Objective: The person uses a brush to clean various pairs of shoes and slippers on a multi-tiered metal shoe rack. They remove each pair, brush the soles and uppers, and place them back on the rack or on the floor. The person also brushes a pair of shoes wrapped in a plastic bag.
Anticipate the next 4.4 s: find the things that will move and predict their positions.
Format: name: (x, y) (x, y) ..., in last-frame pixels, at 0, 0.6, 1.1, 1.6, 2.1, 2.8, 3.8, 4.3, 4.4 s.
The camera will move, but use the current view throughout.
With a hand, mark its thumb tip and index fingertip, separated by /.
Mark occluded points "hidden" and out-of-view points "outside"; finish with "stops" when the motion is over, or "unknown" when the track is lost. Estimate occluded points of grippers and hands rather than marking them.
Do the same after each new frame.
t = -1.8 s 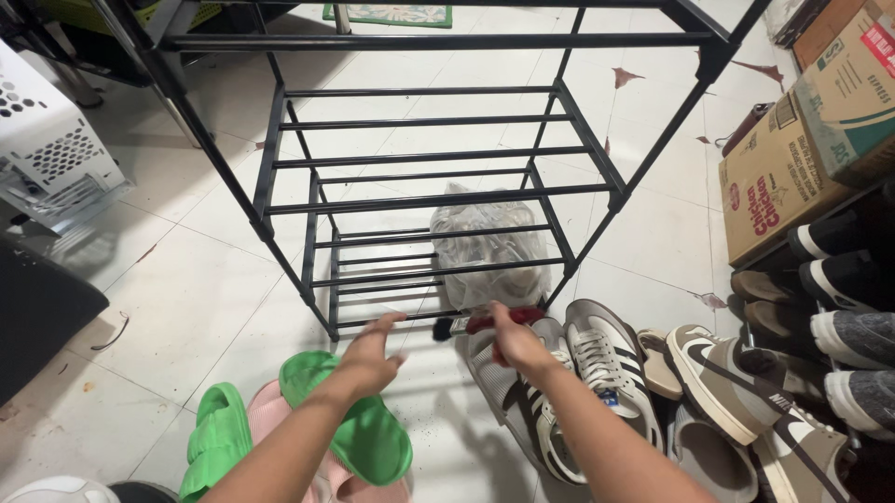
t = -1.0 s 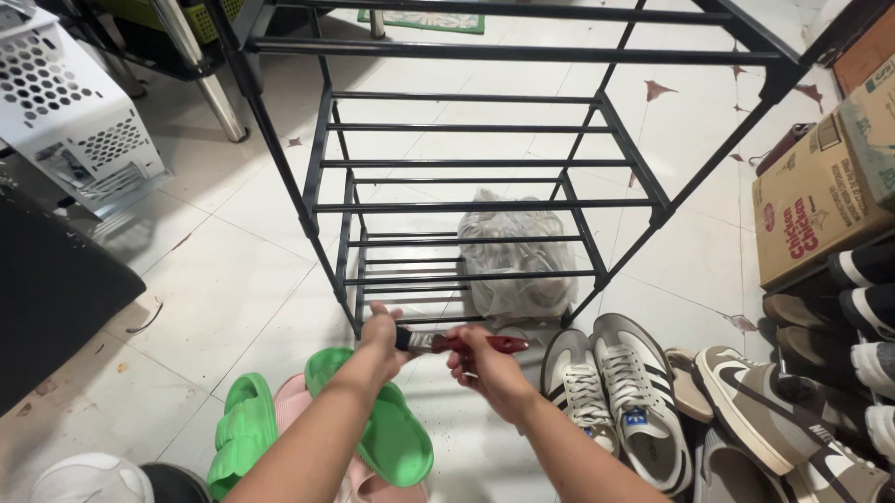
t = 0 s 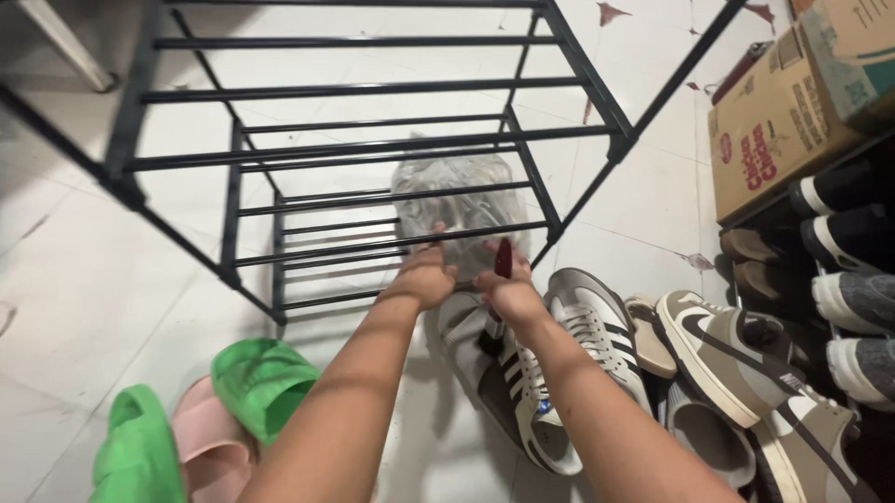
red-handled paintbrush: (498, 293) (489, 324) (495, 340) (450, 349) (526, 276) (496, 334) (459, 384) (512, 393) (535, 396)
plastic bag of pale shoes: (459, 212) (413, 266) (328, 373) (304, 412) (260, 419) stops
bagged tan and orange flip-flops: hidden (452, 223) (452, 223) (452, 223) (452, 223) (452, 223) (365, 281) (369, 331) (346, 344)
left hand: (454, 266)/(437, 226) (367, 320)/(365, 291) (288, 376)/(289, 347) (277, 403)/(263, 372) (435, 274)/(409, 272) (438, 272)/(432, 284) (366, 349)/(376, 359) (352, 347)/(401, 385) (315, 355)/(364, 366)
right hand: (481, 280)/(484, 249) (473, 302)/(473, 267) (461, 322)/(457, 312) (420, 351)/(414, 335) (525, 246)/(558, 228) (485, 298)/(487, 289) (435, 325)/(438, 348) (467, 351)/(473, 363) (458, 349)/(479, 361)

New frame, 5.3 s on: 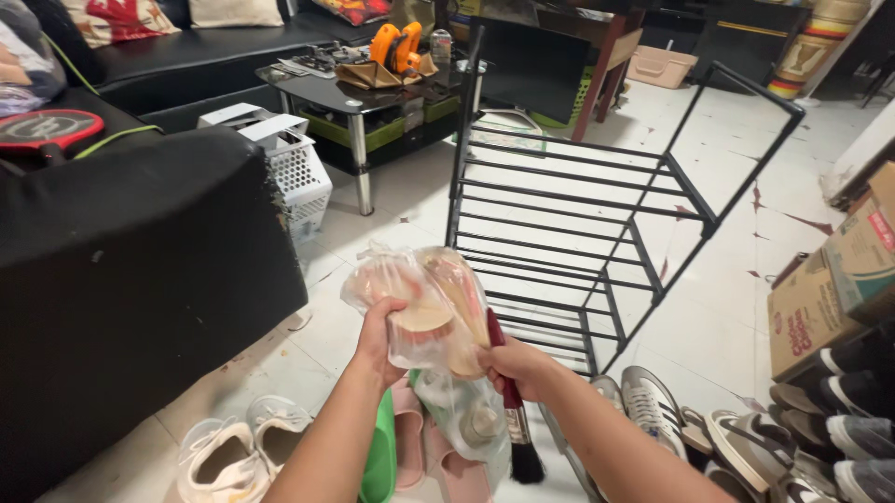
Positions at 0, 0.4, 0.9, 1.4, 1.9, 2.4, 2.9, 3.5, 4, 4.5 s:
red-handled paintbrush: (512, 395) (520, 396) (527, 404) (520, 335) (539, 337) (511, 329) (521, 312) (549, 312) (541, 328) (549, 320)
bagged tan and orange flip-flops: (422, 307) (439, 313) (445, 329) (424, 322) (407, 310) (432, 329) (460, 378) (457, 364) (451, 341) (450, 333)
left hand: (406, 307)/(435, 308) (443, 329)/(456, 325) (468, 342)/(471, 345) (454, 354)/(459, 347) (438, 337)/(433, 325) (446, 358)/(454, 361) (449, 395)/(452, 400) (448, 380)/(451, 383) (444, 366)/(445, 361) (438, 361)/(436, 354)
right hand: (475, 358)/(477, 355) (494, 360)/(500, 372) (503, 356)/(505, 373) (522, 320)/(514, 330) (540, 326)/(526, 339) (511, 323)/(508, 323) (511, 316)/(513, 311) (544, 309)/(542, 311) (535, 313)/(533, 318) (552, 307)/(547, 314)

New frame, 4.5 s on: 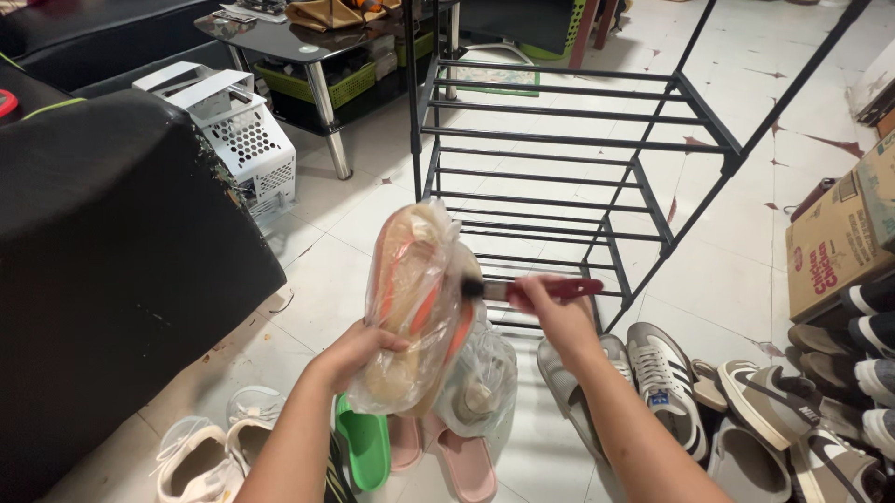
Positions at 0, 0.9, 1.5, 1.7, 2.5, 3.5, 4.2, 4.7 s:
red-handled paintbrush: (530, 289) (503, 306) (503, 312) (479, 321) (533, 344) (521, 365) (527, 353) (521, 271)
bagged tan and orange flip-flops: (420, 307) (420, 281) (399, 262) (405, 265) (398, 286) (442, 325) (436, 336) (423, 327)
left hand: (402, 345)/(404, 333) (407, 323)/(401, 310) (397, 311)/(383, 298) (393, 292)/(389, 296) (374, 306)/(389, 309) (418, 299)/(381, 246) (423, 286)/(389, 247) (404, 271)/(382, 261)
right hand: (533, 274)/(528, 282) (495, 296)/(491, 309) (491, 307)/(490, 311) (481, 306)/(470, 313) (507, 303)/(500, 311) (477, 339)/(472, 324) (494, 340)/(483, 302) (548, 251)/(526, 270)

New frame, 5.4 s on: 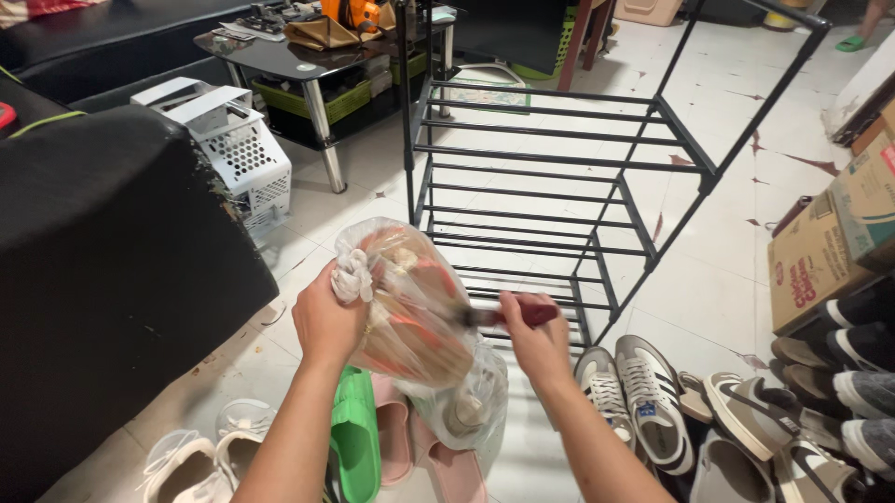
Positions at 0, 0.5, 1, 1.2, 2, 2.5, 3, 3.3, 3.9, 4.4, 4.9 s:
red-handled paintbrush: (506, 316) (497, 305) (507, 337) (545, 314) (609, 352) (572, 340) (595, 342) (605, 353) (601, 375) (576, 365) (562, 343)
bagged tan and orange flip-flops: (406, 305) (386, 300) (368, 285) (392, 293) (541, 338) (517, 329) (549, 302) (564, 320) (565, 334) (553, 307) (533, 280)
left hand: (378, 274)/(358, 261) (352, 273)/(330, 266) (328, 258)/(307, 268) (358, 274)/(336, 256) (504, 249)/(490, 263) (479, 265)/(462, 280) (478, 269)/(492, 280) (497, 297)/(519, 305) (484, 270)/(493, 272) (524, 337)/(528, 345) (512, 314)/(490, 297)
right hand: (506, 292)/(501, 306) (501, 298)/(491, 306) (496, 318)/(497, 328) (531, 295)/(526, 301) (579, 318)/(570, 324) (554, 312)/(536, 336) (575, 324)/(563, 328) (585, 340)/(574, 345) (579, 369)/(566, 373) (561, 329)/(552, 339) (558, 309)/(561, 305)

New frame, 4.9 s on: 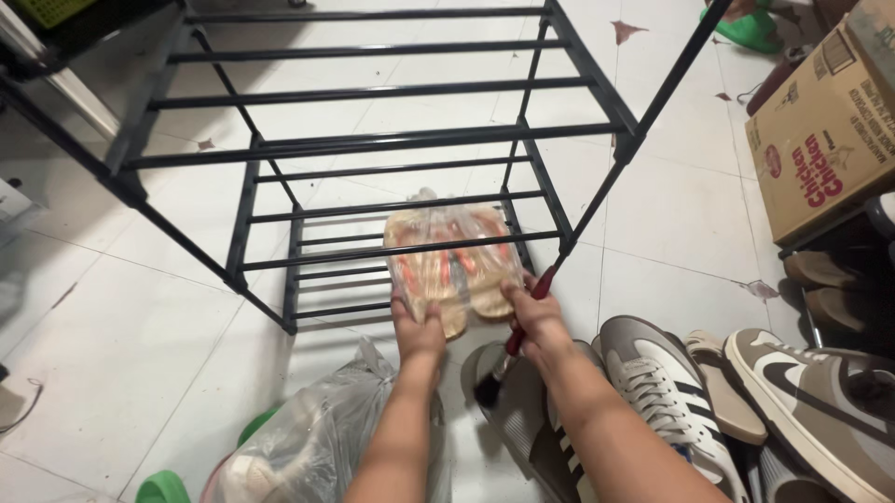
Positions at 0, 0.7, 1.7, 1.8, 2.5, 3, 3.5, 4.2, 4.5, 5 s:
red-handled paintbrush: (519, 333) (513, 343) (522, 338) (522, 332) (455, 321) outside outside outside (372, 502) outside
plastic bag of pale shoes: (329, 440) (329, 440) (329, 440) (329, 440) (358, 455) (178, 480) (144, 490) outside outside outside
bagged tan and orange flip-flops: (452, 263) (467, 251) (481, 241) (477, 252) stops
left hand: (435, 305)/(396, 283) (446, 306)/(426, 289) (480, 304)/(445, 283) (483, 319)/(455, 291) (332, 360)/(336, 356) outside/(52, 368) outside/(32, 404) outside/(12, 408) outside outside/(4, 398)
right hand: (504, 283)/(508, 273) (515, 295)/(512, 299) (533, 290)/(531, 289) (531, 283)/(524, 284) (402, 272)/(413, 293) outside outside/(346, 498) (339, 491)/(336, 486) (353, 500)/outside (311, 492)/outside

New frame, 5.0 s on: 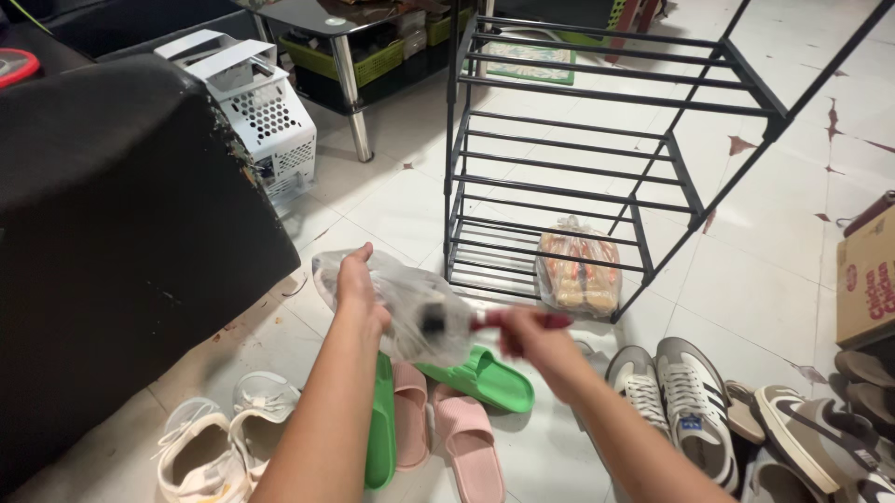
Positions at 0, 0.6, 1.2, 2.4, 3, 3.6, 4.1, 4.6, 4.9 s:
red-handled paintbrush: (495, 320) (525, 314) (493, 309) (512, 308) (471, 297) (471, 354) (479, 299) (431, 319) (453, 307)
plastic bag of pale shoes: (399, 305) (407, 319) (415, 339) (380, 340) (384, 350) (375, 308) (351, 299) (347, 306) (345, 309)
left hand: (368, 246)/(384, 255) (390, 255)/(380, 266) (412, 258)/(391, 280) (373, 306)/(371, 286) (365, 317)/(378, 295) (336, 238)/(340, 251) (304, 238)/(309, 244) (289, 248)/(308, 254) (290, 244)/(300, 259)
right hand: (510, 313)/(488, 323) (522, 301)/(509, 309) (504, 303)/(491, 308) (513, 293)/(501, 300) (482, 287)/(467, 293) (466, 337)/(457, 340) (472, 302)/(459, 301) (444, 321)/(434, 317) (456, 315)/(445, 312)

